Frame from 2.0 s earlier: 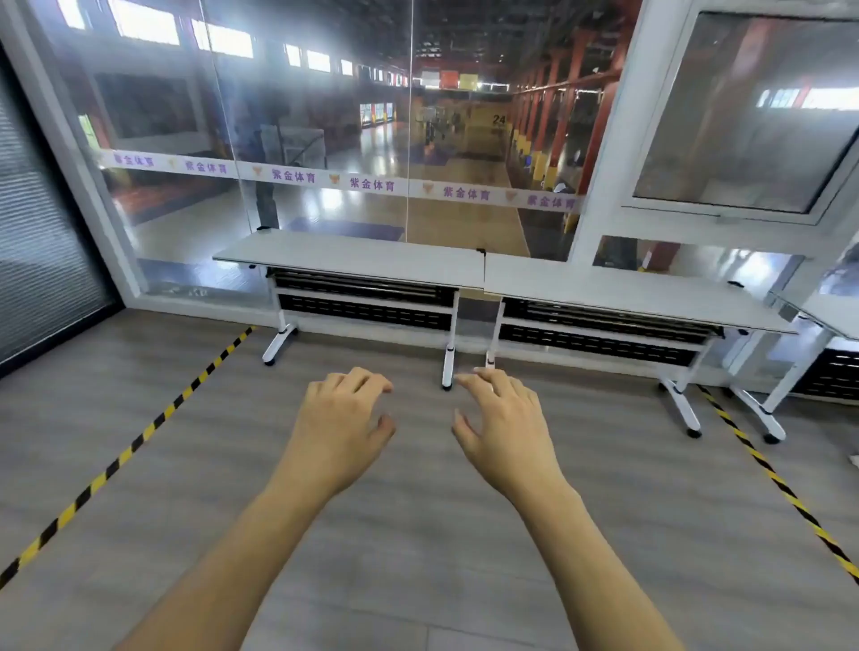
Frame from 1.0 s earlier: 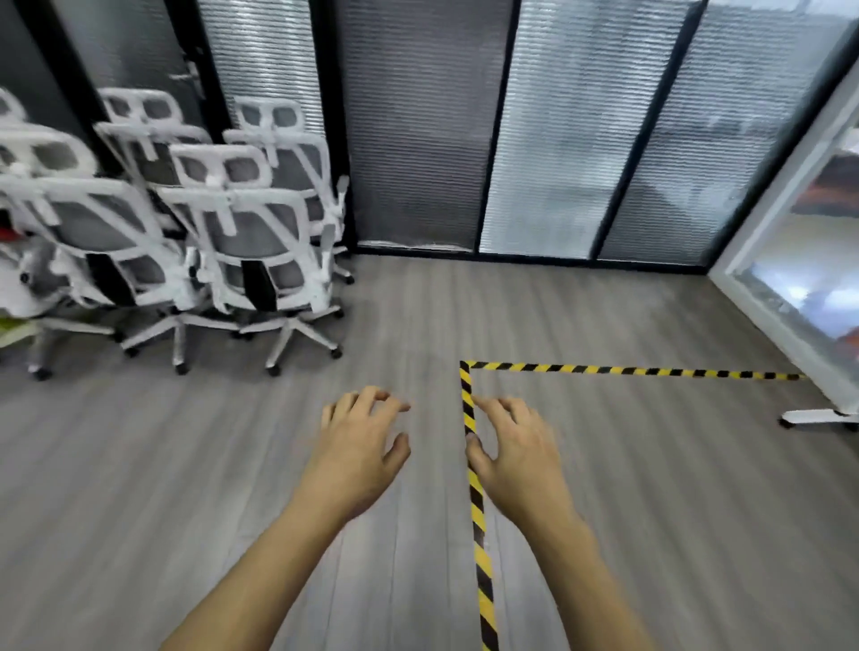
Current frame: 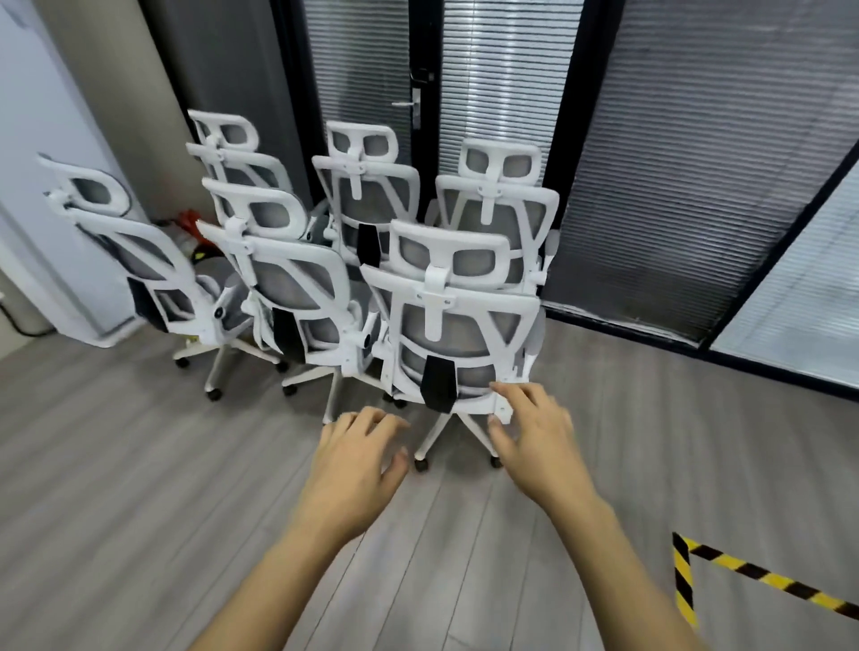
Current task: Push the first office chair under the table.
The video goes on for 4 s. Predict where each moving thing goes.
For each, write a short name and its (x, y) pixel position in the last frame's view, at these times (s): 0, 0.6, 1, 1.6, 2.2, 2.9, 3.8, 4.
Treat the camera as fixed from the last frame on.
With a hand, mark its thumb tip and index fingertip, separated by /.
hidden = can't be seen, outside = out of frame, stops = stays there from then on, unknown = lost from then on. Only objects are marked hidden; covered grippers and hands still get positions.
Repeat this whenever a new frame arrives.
white mesh office chair: (450, 342) (444, 332) (445, 344) (448, 378) (522, 545) outside hidden hidden
left hand: (402, 450)/(407, 429) (401, 283)/(409, 276) (408, 286)/(406, 279) (400, 307)/(403, 310) (486, 455)/(499, 449) outside unknown
right hand: (495, 419)/(492, 388) (471, 290)/(476, 280) (465, 296)/(482, 295) (444, 341)/(469, 346) (500, 562)/(532, 600) unknown

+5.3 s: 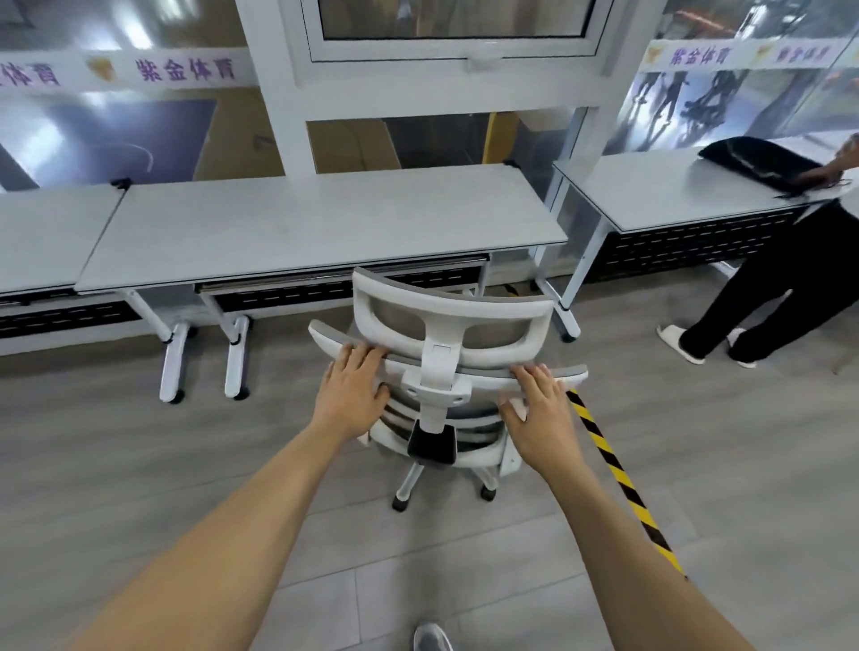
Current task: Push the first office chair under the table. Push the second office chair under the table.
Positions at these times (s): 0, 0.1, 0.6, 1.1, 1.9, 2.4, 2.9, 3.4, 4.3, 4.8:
white mesh office chair: (438, 392) (440, 390) (402, 436) stops
left hand: (385, 386)/(382, 347) (387, 385)/(385, 344) (275, 452)/(272, 423) outside unknown
right hand: (506, 399)/(515, 368) (508, 394)/(515, 365) (365, 409)/(356, 383) outside unknown

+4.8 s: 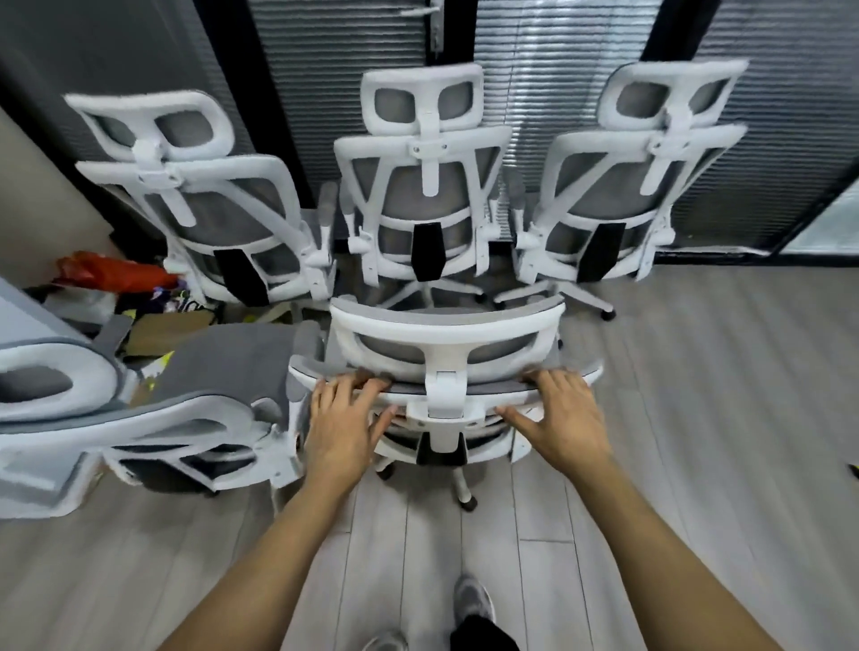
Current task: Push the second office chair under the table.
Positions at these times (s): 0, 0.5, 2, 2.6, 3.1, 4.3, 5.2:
white mesh office chair: (444, 403) (530, 482) outside hidden hidden hidden hidden
left hand: (395, 407)/(384, 387) (478, 467)/(479, 446) unknown
right hand: (503, 409)/(528, 389) (592, 562)/(637, 554) unknown

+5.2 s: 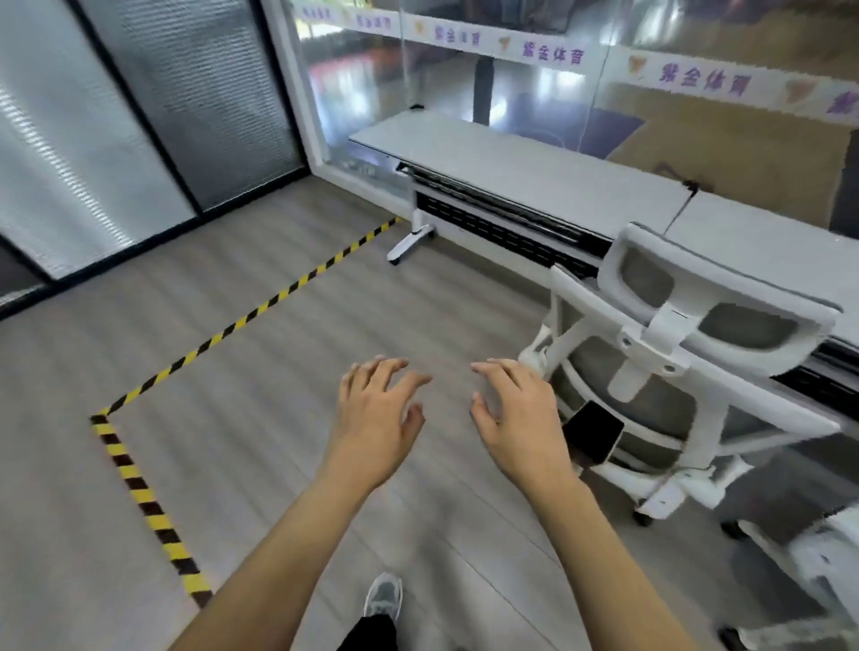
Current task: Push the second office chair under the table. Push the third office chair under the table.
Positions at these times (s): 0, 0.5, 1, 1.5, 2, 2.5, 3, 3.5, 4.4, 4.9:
left hand: (403, 409)/(412, 383) outside outside unknown
right hand: (466, 397)/(466, 369) outside outside outside unknown

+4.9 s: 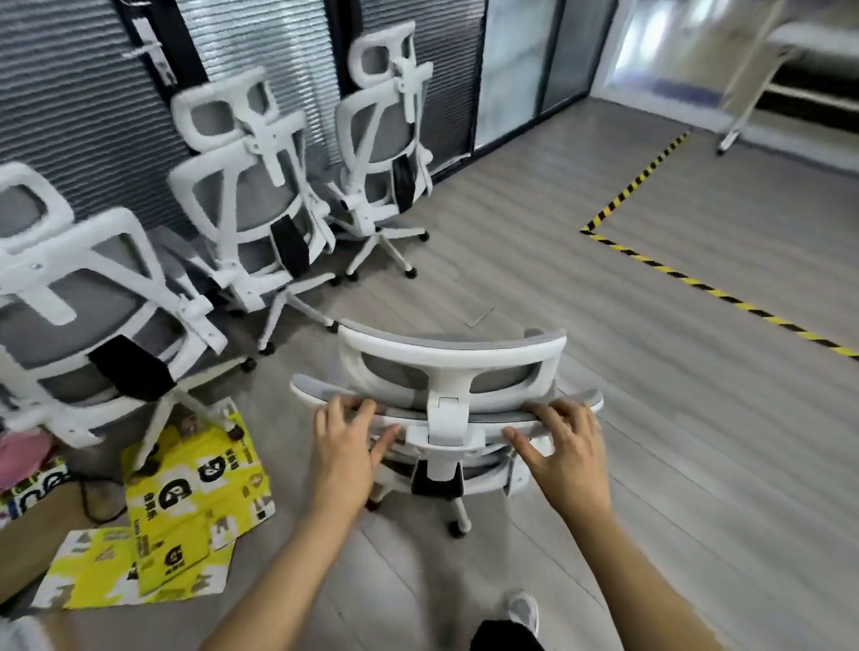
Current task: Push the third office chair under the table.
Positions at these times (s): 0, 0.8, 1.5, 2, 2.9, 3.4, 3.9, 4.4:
white mesh office chair: (444, 432) (693, 310) (830, 208) outside outside outside outside outside
left hand: (395, 425)/(373, 411) (708, 251)/(695, 240) (853, 151)/(846, 143) outside outside outside outside outside
right hand: (509, 430)/(527, 412) (808, 277)/(827, 282) outside outside outside outside outside outside

